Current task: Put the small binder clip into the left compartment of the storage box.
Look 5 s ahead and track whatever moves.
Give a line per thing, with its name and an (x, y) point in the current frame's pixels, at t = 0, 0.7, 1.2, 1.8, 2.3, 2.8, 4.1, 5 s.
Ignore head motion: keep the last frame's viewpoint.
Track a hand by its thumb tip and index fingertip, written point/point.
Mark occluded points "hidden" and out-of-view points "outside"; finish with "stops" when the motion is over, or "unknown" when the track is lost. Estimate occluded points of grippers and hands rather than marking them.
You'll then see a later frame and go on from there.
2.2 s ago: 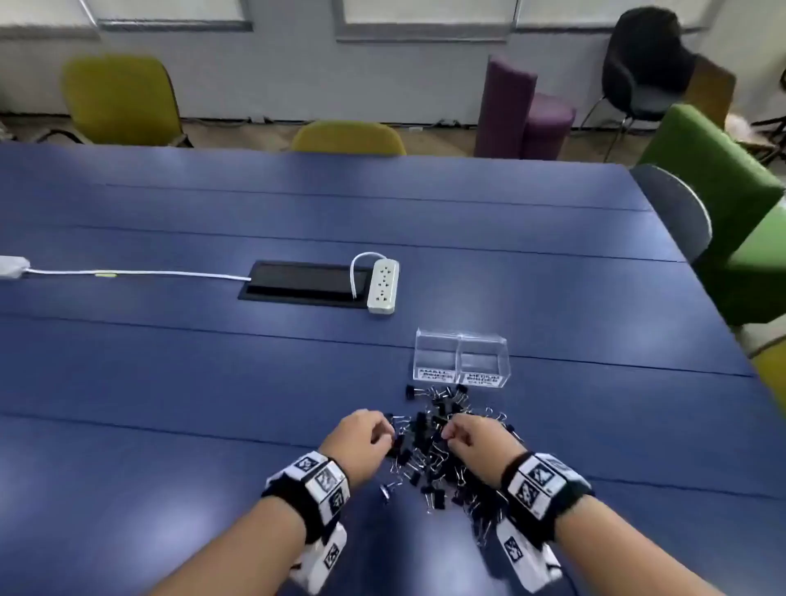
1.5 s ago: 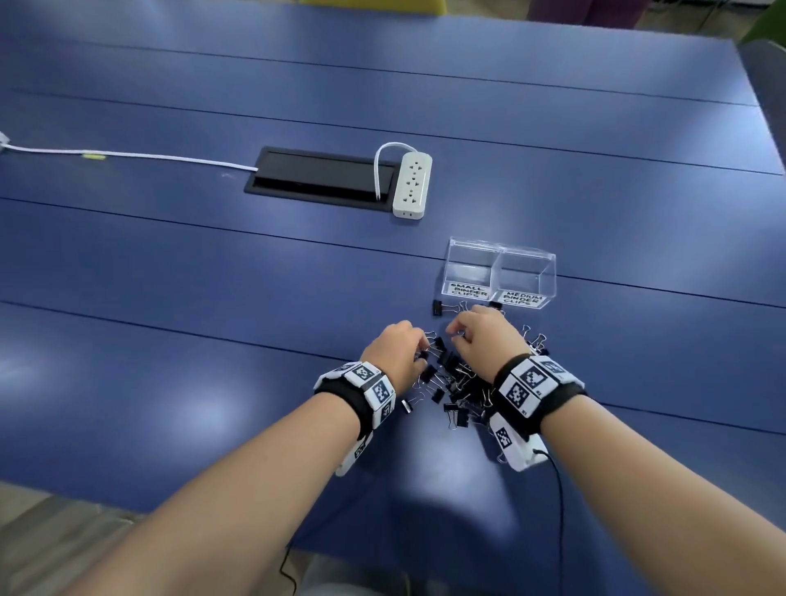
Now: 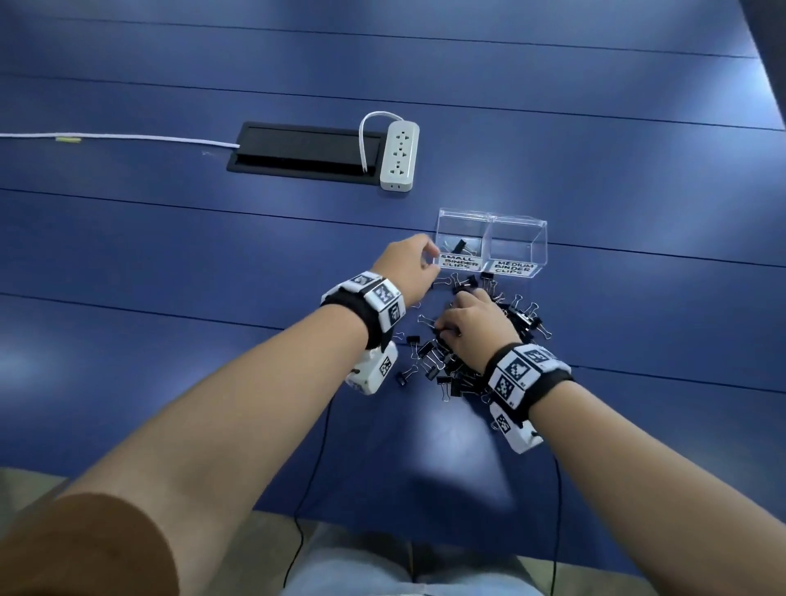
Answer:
small black binder clip: hidden (397, 336) (428, 293) (467, 279) hidden hidden hidden hidden
left hand: (435, 263)/(437, 257) (390, 337)/(390, 329) (426, 292)/(428, 291) (468, 281)/(473, 278) (454, 317)/(440, 314) (455, 306)/(468, 298) (438, 301)/(436, 295) (450, 240)/(458, 236)
right hand: (446, 328)/(438, 323) (418, 335)/(417, 332) (477, 230)/(470, 226) (483, 313)/(475, 307) (476, 306)/(470, 299) (484, 320)/(479, 308) (488, 297)/(482, 284) (481, 264)/(467, 263)

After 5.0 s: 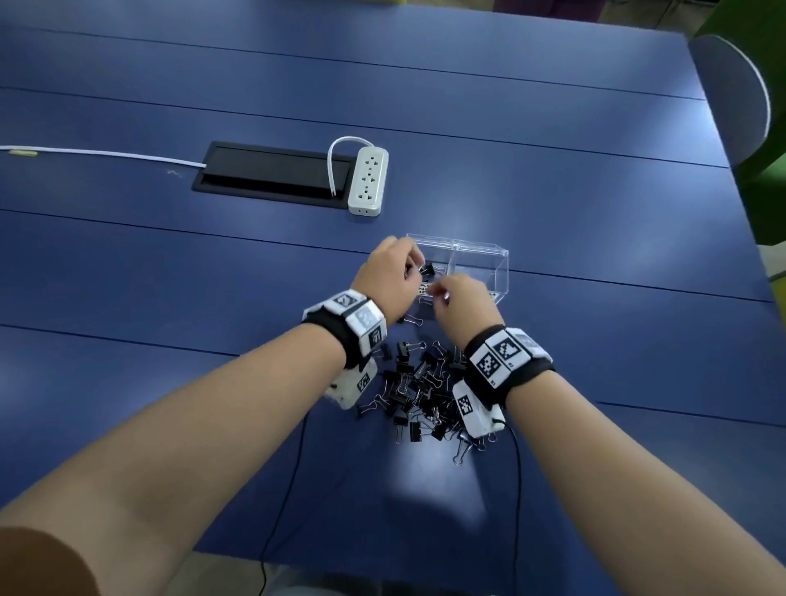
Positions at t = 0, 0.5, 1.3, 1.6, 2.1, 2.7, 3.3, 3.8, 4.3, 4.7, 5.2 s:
small black binder clip: hidden hidden hidden hidden (402, 418) (435, 257) hidden hidden hidden hidden hidden
small black binder clip: hidden hidden hidden hidden hidden (400, 384) (432, 251) hidden hidden hidden hidden
left hand: (411, 269)/(419, 266) (405, 294)/(413, 291) (357, 410)/(360, 389) (366, 403)/(370, 399) (390, 406)/(397, 393) (401, 388)/(402, 381) (436, 259)/(438, 253) (408, 378)/(413, 380) (412, 403)/(409, 388) (405, 393)/(418, 380) (421, 404)/(411, 392)
right hand: (442, 293)/(430, 291) (450, 330)/(441, 329) (407, 393)/(396, 390) (409, 411)/(409, 405) (397, 427)/(407, 405) (438, 261)/(435, 258) (442, 400)/(433, 402) (423, 397)/(435, 385) (442, 375)/(455, 377) (466, 377)/(457, 368) (429, 390)/(439, 376)

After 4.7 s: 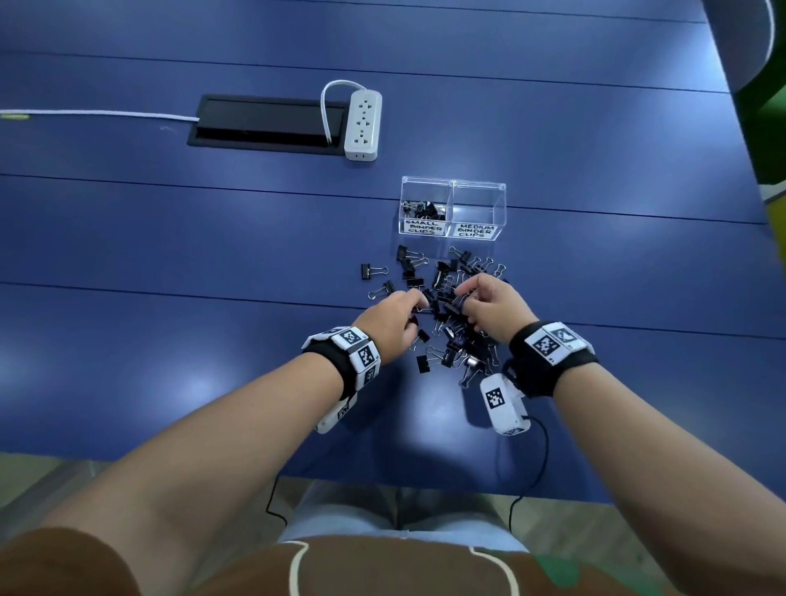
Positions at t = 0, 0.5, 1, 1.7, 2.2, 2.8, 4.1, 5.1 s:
left hand: (411, 323)/(423, 311) (426, 333)/(416, 324) (414, 327)/(418, 323) (430, 190)/(436, 186) (451, 269)/(455, 261) (443, 272)/(446, 262) (410, 215)/(422, 213) (406, 275)/(412, 269)
right hand: (468, 305)/(459, 297) (434, 321)/(442, 308) (453, 203)/(447, 201) (485, 291)/(478, 294) (493, 273)/(486, 270) (475, 264)/(472, 265) (452, 248)/(451, 250) (458, 254)/(457, 251)

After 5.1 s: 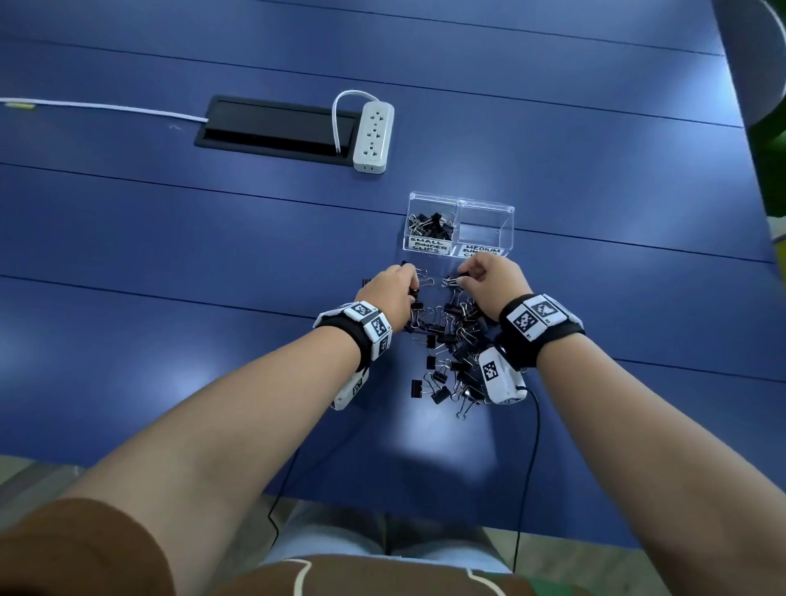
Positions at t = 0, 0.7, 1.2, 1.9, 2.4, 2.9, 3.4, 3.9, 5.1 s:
left hand: (408, 294)/(414, 288) (392, 288)/(401, 299) (405, 316)/(408, 301) (418, 228)/(432, 221) (453, 310)/(462, 304) (454, 314)/(448, 302) (442, 321)/(450, 311) (444, 277)/(451, 270) (453, 298)/(449, 290)
right hand: (462, 276)/(461, 273) (426, 319)/(428, 294) (437, 290)/(436, 290) (497, 270)/(486, 271) (504, 310)/(493, 295) (480, 298)/(473, 287) (476, 271)/(474, 271) (487, 238)/(479, 243) (480, 246)/(469, 246)

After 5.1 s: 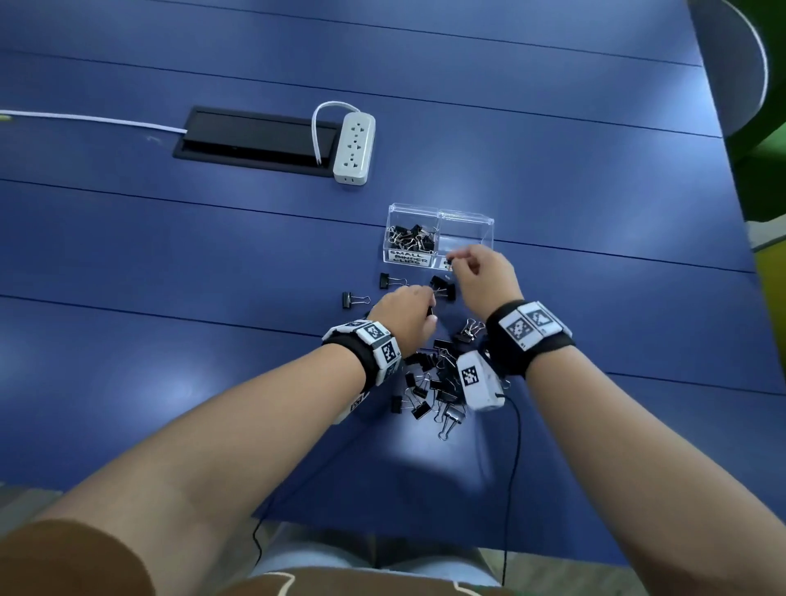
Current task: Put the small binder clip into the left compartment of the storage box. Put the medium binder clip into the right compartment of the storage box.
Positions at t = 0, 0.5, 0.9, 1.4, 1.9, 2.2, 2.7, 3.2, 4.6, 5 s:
small black binder clip: hidden hidden hidden hidden hidden (403, 363) (402, 243) hidden hidden hidden
left hand: (433, 312)/(430, 304) (410, 229)/(409, 227) (411, 236)/(423, 226) (414, 376)/(418, 370) (408, 370)/(409, 352) (399, 365)/(402, 356) (402, 245)/(402, 238) (405, 304)/(407, 299) (455, 395)/(459, 376) (445, 397)/(457, 387)
right hand: (458, 260)/(447, 260) (454, 243)/(439, 243) (450, 372)/(442, 361) (443, 387)/(434, 387) (427, 397)/(416, 382) (421, 390)/(418, 384) (453, 310)/(440, 311) (430, 235)/(418, 229) (498, 387)/(500, 378) (510, 378)/(501, 374)

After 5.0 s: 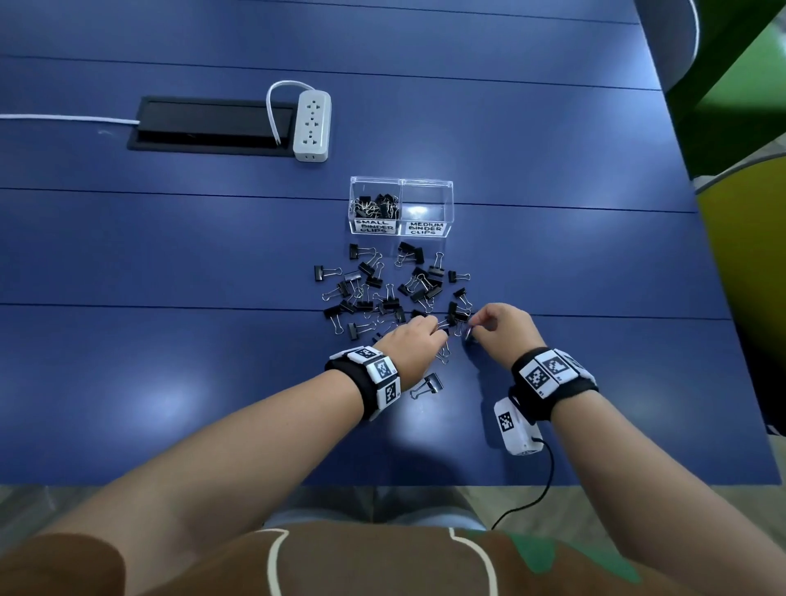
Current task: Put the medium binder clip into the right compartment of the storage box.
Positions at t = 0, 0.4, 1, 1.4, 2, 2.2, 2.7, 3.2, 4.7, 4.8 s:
small black binder clip: (457, 276) (457, 276) (457, 276) (457, 276) (457, 276) (457, 276) (457, 276) (457, 276) (430, 275) (417, 257)
left hand: (421, 353)/(432, 344) (416, 344)/(425, 340) (362, 194)/(368, 189) (383, 227)/(392, 228) (421, 319)/(429, 312) (421, 320)/(425, 315) (378, 258)/(382, 255) (359, 195)/(370, 195) (390, 295)/(391, 275) (383, 293)/(384, 280)
right hand: (481, 328)/(472, 326) (448, 324)/(446, 315) (418, 235)/(414, 231) (420, 194)/(411, 194) (458, 300)/(465, 291) (455, 306)/(459, 299) (395, 197)/(388, 186) (469, 256)/(458, 254) (424, 278)/(425, 273) (422, 260)/(420, 256)

